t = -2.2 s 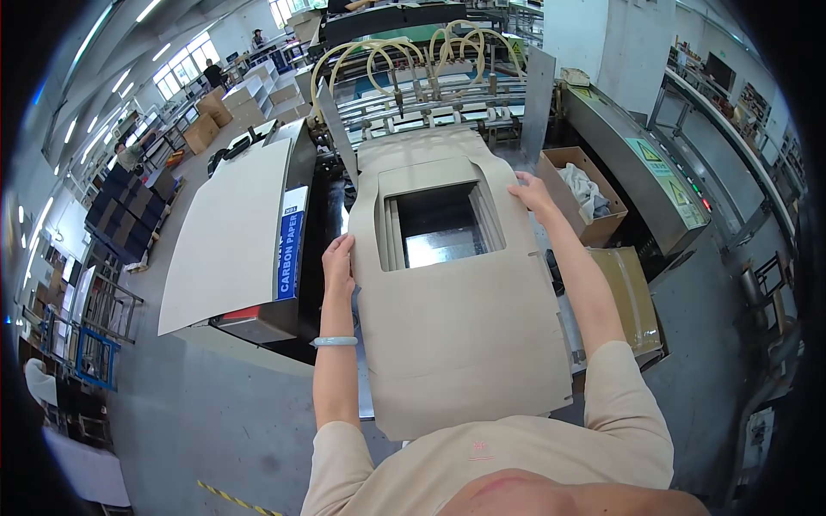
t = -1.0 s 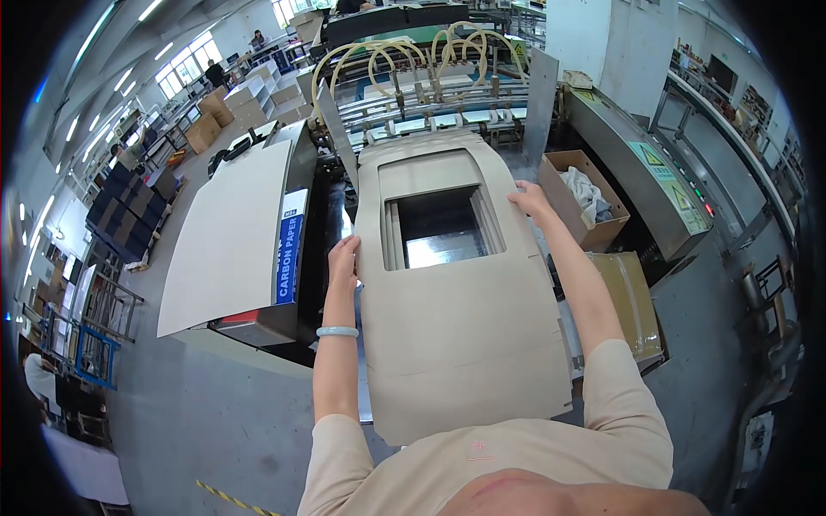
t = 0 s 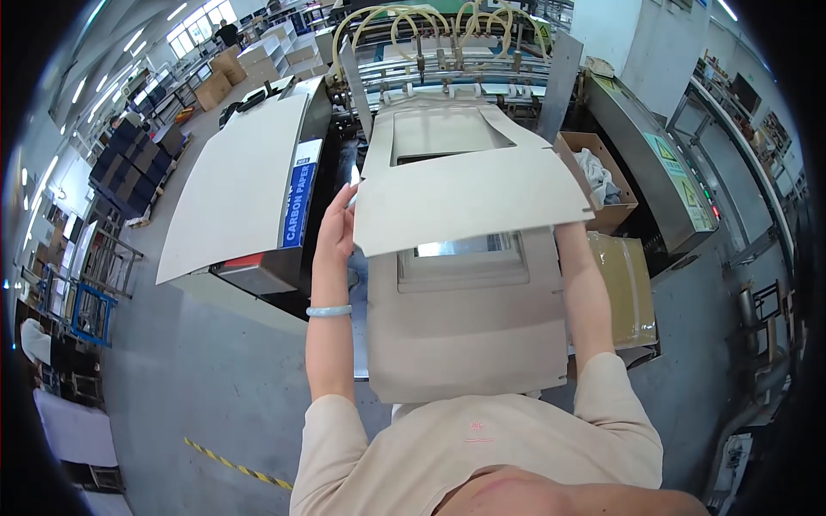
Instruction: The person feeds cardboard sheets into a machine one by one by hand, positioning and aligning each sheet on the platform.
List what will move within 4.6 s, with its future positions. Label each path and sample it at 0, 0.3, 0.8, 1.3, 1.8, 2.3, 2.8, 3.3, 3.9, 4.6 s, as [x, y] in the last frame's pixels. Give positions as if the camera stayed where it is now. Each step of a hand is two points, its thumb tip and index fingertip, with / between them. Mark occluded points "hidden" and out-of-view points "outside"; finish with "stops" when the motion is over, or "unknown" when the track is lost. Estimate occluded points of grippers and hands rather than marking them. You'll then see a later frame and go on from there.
cardboard sheet with window cutout: [462, 174] [448, 186] [438, 173] [430, 157] [432, 143] [430, 142] [431, 142] [417, 137] stops
plain gray cardboard sheet: [237, 181] [237, 181] [237, 181] [237, 181] [237, 181] [237, 181] [237, 181] [237, 181] [234, 186] [247, 156]
left hand: [349, 189]/[365, 188] [345, 197]/[359, 196] [375, 212]/[365, 205] [364, 195]/[355, 191] [366, 179]/[359, 178] [368, 195]/[359, 194] [370, 206]/[369, 203] [383, 221]/[379, 210] [265, 259]/[263, 233] [222, 216]/[225, 223]
right hand: [560, 160]/[543, 157] [530, 187]/[511, 174] [503, 172]/[482, 168] [489, 168]/[472, 169] [486, 160]/[465, 161] [465, 186]/[451, 191] [466, 177]/[454, 180] [456, 183]/[447, 188] [528, 224]/[524, 213] [525, 253]/[523, 239]

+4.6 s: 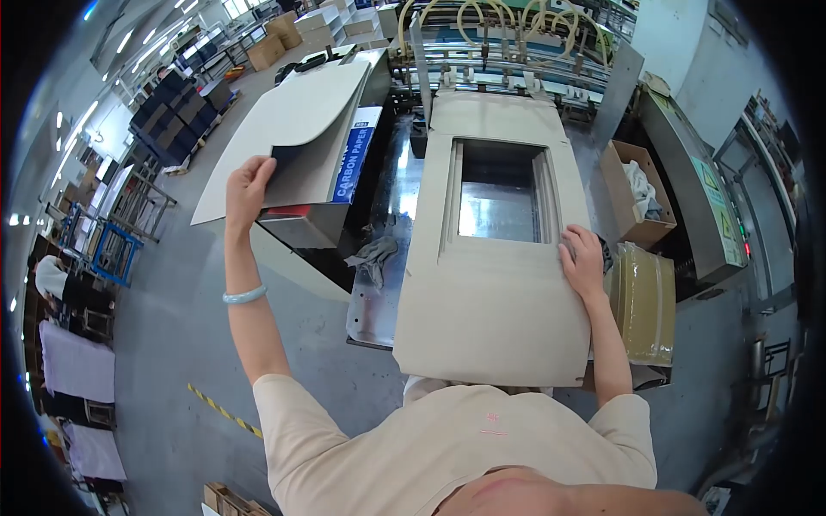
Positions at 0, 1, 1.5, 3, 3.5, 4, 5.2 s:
plain gray cardboard sheet: [303, 114] [335, 186] [321, 222] [396, 228] [482, 208] [523, 161] [528, 121]
left hand: [275, 163]/[277, 170] [418, 324]/[421, 324] [355, 267]/[353, 251] [276, 304]/[291, 293] [376, 217]/[388, 218] [468, 207]/[467, 214] [511, 182]/[511, 183]
right hand: [566, 250]/[565, 235] [438, 220]/[432, 223] [445, 235]/[448, 240] [528, 226]/[533, 231] [611, 190]/[614, 197] [629, 134]/[630, 132] [555, 163]/[548, 163]

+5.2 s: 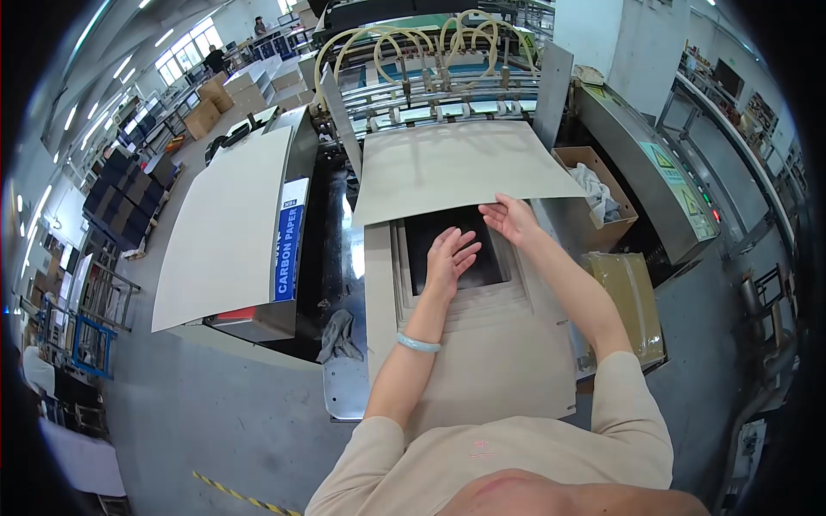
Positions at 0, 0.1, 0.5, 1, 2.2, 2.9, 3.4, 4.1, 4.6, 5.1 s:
plain gray cardboard sheet: [458, 165] [455, 159] [452, 146] [452, 149] [449, 131] [449, 131] [449, 131] [449, 131] hidden hidden
left hand: [454, 231]/[456, 230] [454, 232]/[455, 229] [456, 232]/[456, 230] [457, 233]/[457, 230] [465, 236]/[467, 234] [465, 237]/[468, 233] [468, 239]/[471, 235] [404, 257]/[387, 240] [400, 286]/[375, 268] [373, 270]/[358, 263]
right hand: [498, 195]/[491, 197] [496, 185]/[489, 186] [492, 159]/[487, 160] [484, 167]/[479, 169] [529, 187]/[530, 182] [515, 163]/[518, 161] [562, 270]/[565, 259] [547, 245]/[552, 239] [537, 249]/[546, 236] [544, 236]/[543, 234]

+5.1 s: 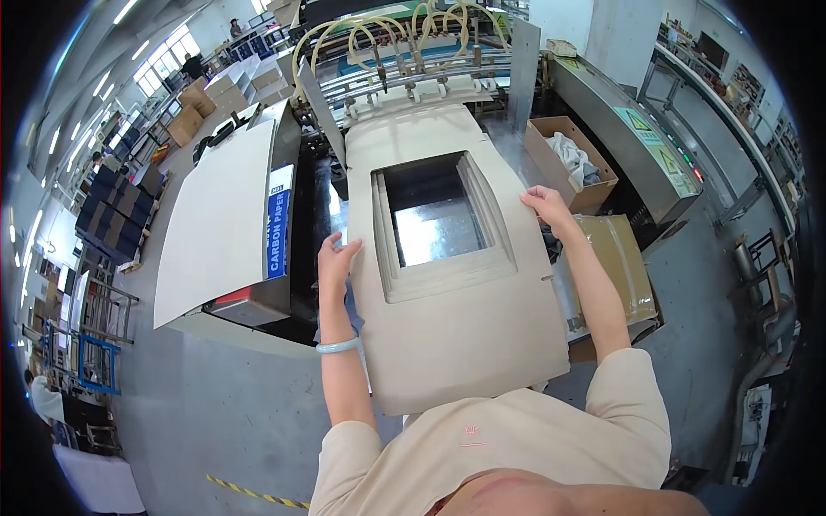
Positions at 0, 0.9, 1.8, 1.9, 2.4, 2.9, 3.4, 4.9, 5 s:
cardboard sheet with window cutout: [454, 292] [443, 261] [438, 233] [438, 234] [442, 234] [431, 197] [434, 184] [421, 154] [419, 152]
left hand: [360, 244]/[345, 240] [338, 205]/[345, 211] [330, 179]/[337, 182] [333, 180]/[339, 184] [337, 186]/[347, 192] [326, 212]/[346, 211] [324, 211]/[351, 197] stops
right hand: [523, 200]/[522, 199] [505, 163]/[505, 164] [496, 134]/[494, 135] [495, 137]/[494, 137] [496, 152]/[496, 151] [523, 159]/[510, 161] [524, 156]/[505, 154] [518, 168]/[508, 173] [516, 168]/[506, 172]

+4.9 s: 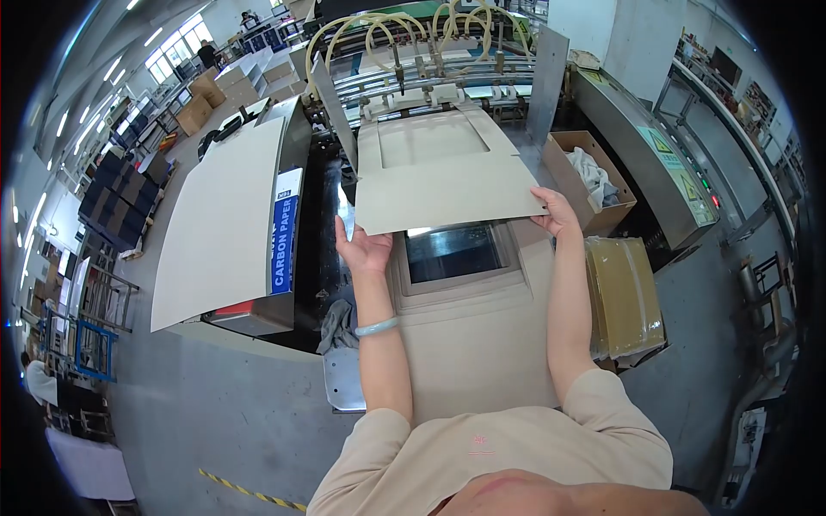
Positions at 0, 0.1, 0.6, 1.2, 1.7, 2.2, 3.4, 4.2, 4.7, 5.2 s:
cardboard sheet with window cutout: [441, 168] [439, 166] [434, 159] [400, 182] [400, 182] [400, 182] [400, 182] [400, 182] hidden hidden
plain gray cardboard sheet: [225, 222] [225, 222] [225, 222] [225, 222] [225, 222] [214, 218] [347, 252] [473, 261] [458, 167] [461, 177]
left hand: [338, 219]/[364, 202] [338, 219]/[364, 203] [343, 217]/[363, 205] [354, 210]/[345, 204] [265, 289]/[250, 256] [245, 293]/[245, 268] [243, 372]/[225, 366] [388, 334]/[395, 334] [419, 227]/[422, 230] [411, 221]/[411, 222]
right hand: [540, 186]/[528, 190] [537, 186]/[526, 190] [529, 184]/[524, 190] [519, 190]/[515, 194] [517, 194]/[513, 194] [517, 193]/[514, 193] [436, 205]/[433, 196] [565, 163]/[567, 157] [509, 99]/[507, 83] [465, 257]/[463, 255]

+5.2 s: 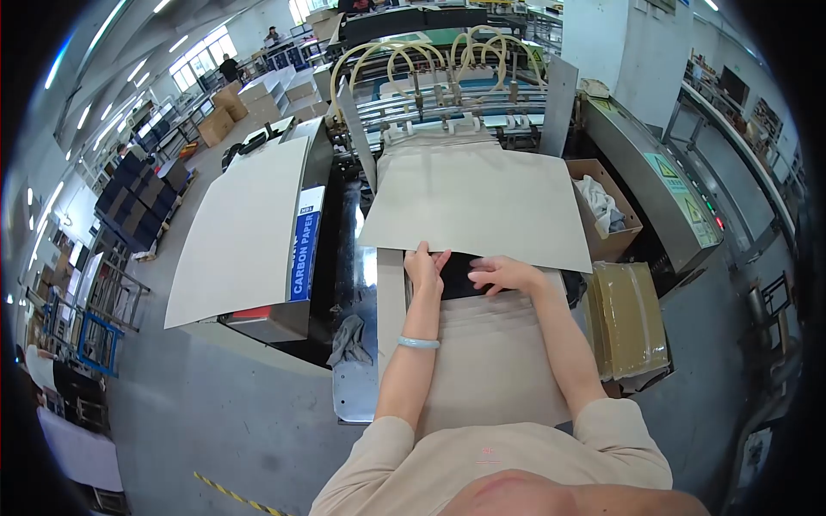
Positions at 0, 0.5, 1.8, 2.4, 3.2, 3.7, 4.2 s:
plain gray cardboard sheet: [475, 203] [472, 200] [464, 185] [459, 166] [458, 164] [457, 162] [471, 166]
right hand: [475, 278]/[474, 277] [482, 241]/[476, 248] [493, 215]/[487, 218] [491, 177]/[485, 177] [486, 182]/[480, 182] [489, 187]/[484, 187] [513, 251]/[519, 229]

